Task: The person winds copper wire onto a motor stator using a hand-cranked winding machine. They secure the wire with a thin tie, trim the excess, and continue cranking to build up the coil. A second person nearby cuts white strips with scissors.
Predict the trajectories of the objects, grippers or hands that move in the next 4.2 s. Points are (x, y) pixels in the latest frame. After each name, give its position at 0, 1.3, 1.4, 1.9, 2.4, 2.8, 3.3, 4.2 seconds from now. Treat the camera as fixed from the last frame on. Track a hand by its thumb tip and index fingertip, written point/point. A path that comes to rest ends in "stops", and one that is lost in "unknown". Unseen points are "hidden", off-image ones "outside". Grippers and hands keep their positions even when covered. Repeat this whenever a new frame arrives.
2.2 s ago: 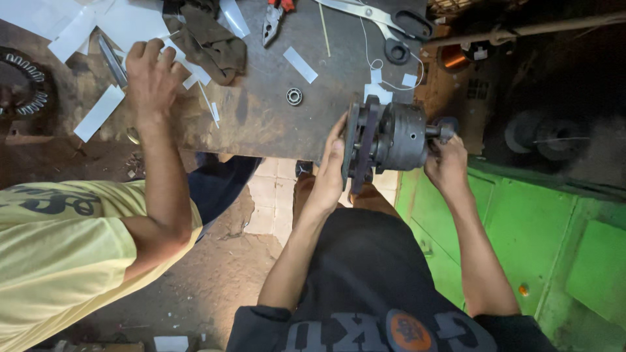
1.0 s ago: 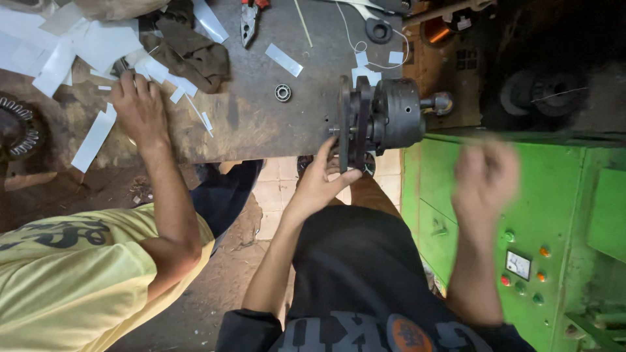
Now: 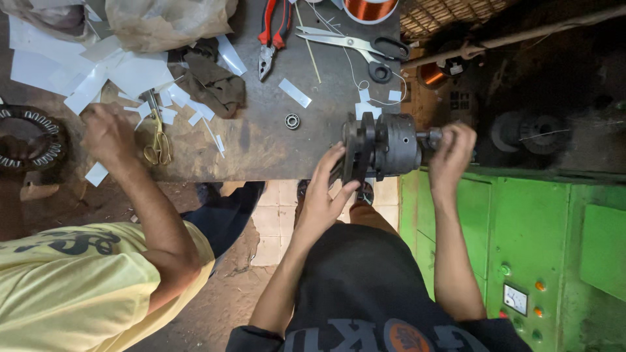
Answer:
hand-cranked winding machine: (389, 147) (359, 147) (355, 146) (352, 137) (335, 131) (342, 130) (349, 130) (390, 130)
left hand: (357, 182)/(341, 147) (345, 175)/(345, 162) (339, 181)/(345, 167) (337, 122)/(337, 110) (320, 135)/(313, 107) (316, 137)/(321, 132) (327, 136)/(330, 130) (352, 209)/(359, 205)
right hand: (448, 134)/(448, 130) (367, 136)/(370, 128) (364, 134)/(368, 126) (337, 142)/(332, 130) (317, 101)/(318, 92) (324, 91)/(332, 85) (342, 134)/(347, 124) (426, 133)/(420, 115)

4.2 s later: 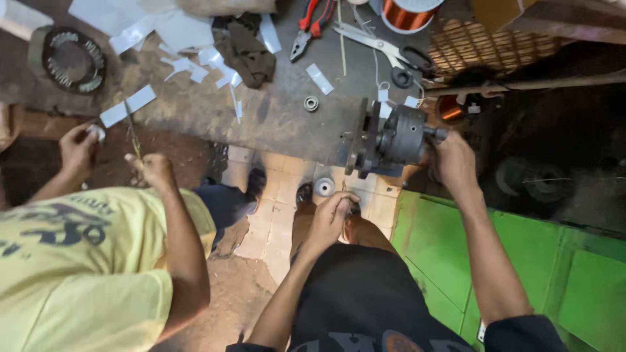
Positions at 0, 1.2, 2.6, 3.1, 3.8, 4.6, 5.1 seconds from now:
copper wire: hidden (366, 136) (375, 140) (371, 135) (372, 143) stops
left hand: (348, 199)/(356, 198) (343, 206)/(348, 211) (348, 210)/(352, 214) (348, 209)/(352, 213) (350, 213)/(354, 216) stops
right hand: (430, 146)/(428, 127) (484, 106)/(502, 90) (456, 91)/(463, 81) (491, 144)/(510, 128) (435, 144)/(440, 131) (489, 158)/(512, 146) (430, 184)/(435, 171)

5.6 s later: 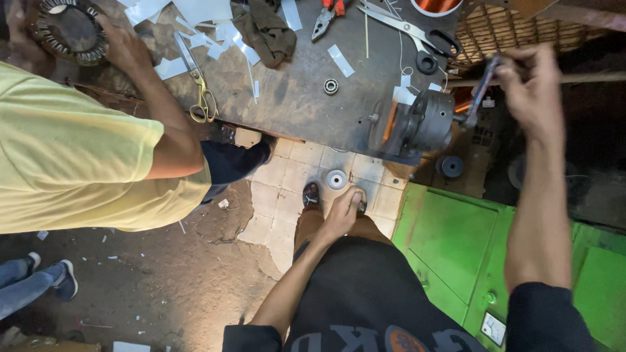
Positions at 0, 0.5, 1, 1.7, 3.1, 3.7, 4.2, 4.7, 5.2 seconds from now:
right hand: (503, 72)/(512, 60) (473, 191)/(483, 176) (454, 133)/(458, 119) (507, 143)/(531, 130) (476, 174)/(485, 161) (464, 118)/(469, 102) (521, 82)/(537, 73) (469, 191)/(478, 175) (450, 146)/(452, 129)

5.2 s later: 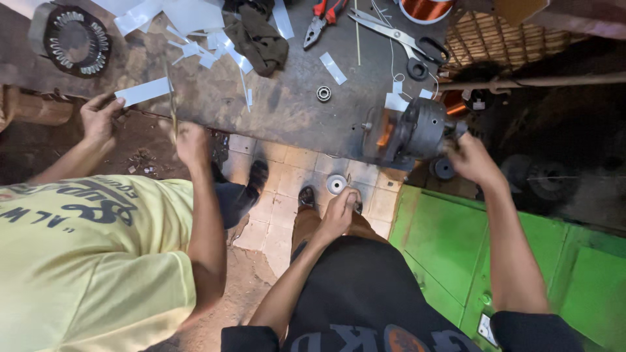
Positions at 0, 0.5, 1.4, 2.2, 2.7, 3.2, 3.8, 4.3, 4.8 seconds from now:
hand-cranked winding machine: (416, 130) (417, 130) (416, 127) (417, 128) (417, 123) (413, 117) (416, 118) (415, 122) (411, 119)
copper wire: (385, 131) (389, 132) (384, 129) (386, 127) (388, 123) (381, 121) (384, 118) (384, 124) (378, 120)
right hand: (444, 149)/(445, 132) (482, 81)/(491, 74) (440, 192)/(449, 180) (513, 89)/(529, 76) (450, 193)/(460, 179) (456, 102)/(460, 88) (499, 145)/(510, 124) (439, 154)/(443, 138) (468, 75)/(479, 59)

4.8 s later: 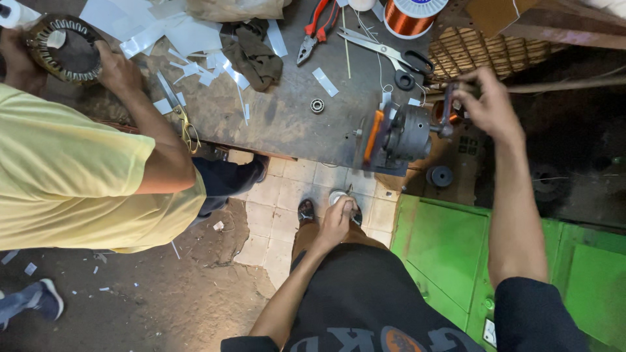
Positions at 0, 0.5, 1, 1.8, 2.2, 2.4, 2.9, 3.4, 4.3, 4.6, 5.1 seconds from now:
right hand: (455, 93)/(463, 79) (493, 105)/(508, 92) (456, 201)/(465, 186) (442, 135)/(437, 123) (451, 92)/(453, 80) (469, 76)/(473, 64) (472, 153)/(479, 137) (425, 177)/(427, 167) (483, 94)/(493, 78) (458, 171)/(463, 152) (428, 161)/(434, 155)

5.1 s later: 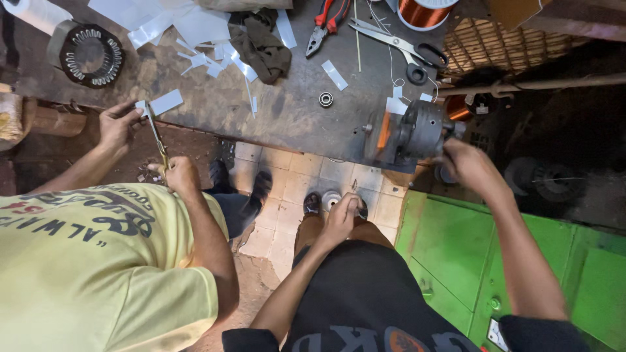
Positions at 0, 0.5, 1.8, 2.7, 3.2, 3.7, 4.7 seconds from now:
hand-cranked winding machine: (415, 132) (415, 129) (427, 161) (435, 164) (419, 173) (413, 185) hidden
copper wire: (383, 132) (383, 130) (387, 152) (390, 151) (380, 166) (385, 179) hidden
left hand: (355, 201)/(359, 204) (353, 201)/(357, 204) (359, 233)/(362, 233) (350, 243)/(352, 244) (345, 243)/(348, 245) (356, 250)/(358, 251) (344, 253)/(352, 247)
right hand: (440, 158)/(447, 151) (494, 80)/(500, 67) (515, 173)/(532, 158) (493, 161)/(519, 140) (399, 146)/(411, 117) (439, 189)/(442, 195) (402, 280)/(408, 275)

